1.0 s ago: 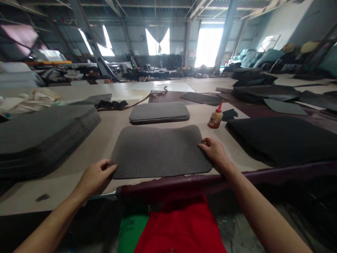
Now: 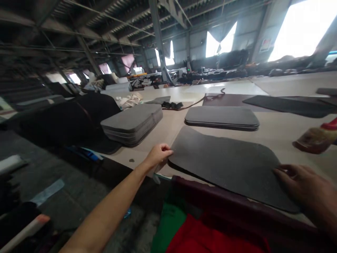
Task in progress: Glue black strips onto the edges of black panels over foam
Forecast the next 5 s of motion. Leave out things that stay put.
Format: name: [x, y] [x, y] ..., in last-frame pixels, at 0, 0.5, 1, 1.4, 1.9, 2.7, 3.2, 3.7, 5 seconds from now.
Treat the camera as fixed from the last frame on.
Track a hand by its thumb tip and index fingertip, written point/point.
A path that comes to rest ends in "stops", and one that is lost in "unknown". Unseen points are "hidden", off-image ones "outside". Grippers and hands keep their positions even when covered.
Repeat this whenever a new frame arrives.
grey foam sheet: [224, 163] [224, 166] [225, 165] [219, 161] [220, 159] [220, 159] [220, 159] [220, 159] [222, 66]
left hand: [173, 152]/[170, 154] [171, 156]/[170, 158] [171, 156]/[168, 155] [180, 144]/[180, 142] [188, 154]/[185, 142] [210, 150]/[212, 142] [208, 145]/[201, 136] [177, 149]/[175, 139] [186, 75]/[188, 73]
right hand: [274, 171]/[278, 171] [274, 171]/[277, 172] [275, 172]/[278, 172] [249, 158]/[248, 154] [227, 165]/[239, 153] [222, 150]/[225, 140] [231, 147]/[239, 141] [266, 166]/[268, 155] [268, 67]/[264, 62]

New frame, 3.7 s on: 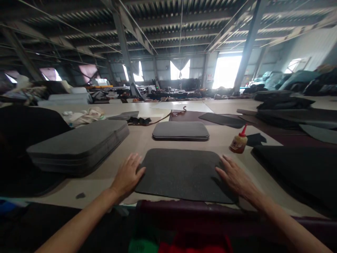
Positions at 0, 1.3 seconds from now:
grey foam sheet: [182, 174] [177, 92]
left hand: [144, 168]/[142, 157] [148, 96]/[151, 95]
right hand: [217, 169]/[217, 160] [205, 97]/[203, 93]

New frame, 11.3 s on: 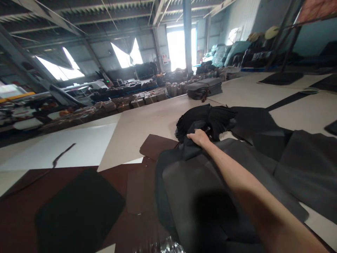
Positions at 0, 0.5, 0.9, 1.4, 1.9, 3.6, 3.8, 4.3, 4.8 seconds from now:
long black strip: [194, 144] [135, 164] hidden hidden hidden hidden hidden hidden hidden
right hand: [189, 133]/[191, 134] [124, 165]/[134, 164] unknown

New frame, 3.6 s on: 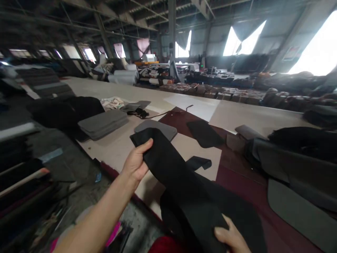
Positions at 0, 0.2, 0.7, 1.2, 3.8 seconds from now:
long black strip: [182, 183] [178, 185] [177, 195] [195, 212] [198, 210]
left hand: [153, 143]/[157, 138] [143, 152]/[146, 148] [140, 179]/[142, 174] [160, 217]/[159, 211] [163, 205]/[159, 196]
right hand: [217, 225]/[208, 213] [216, 210]/[211, 200] [219, 209]/[213, 200] [230, 201]/[227, 199] [234, 208]/[229, 197]

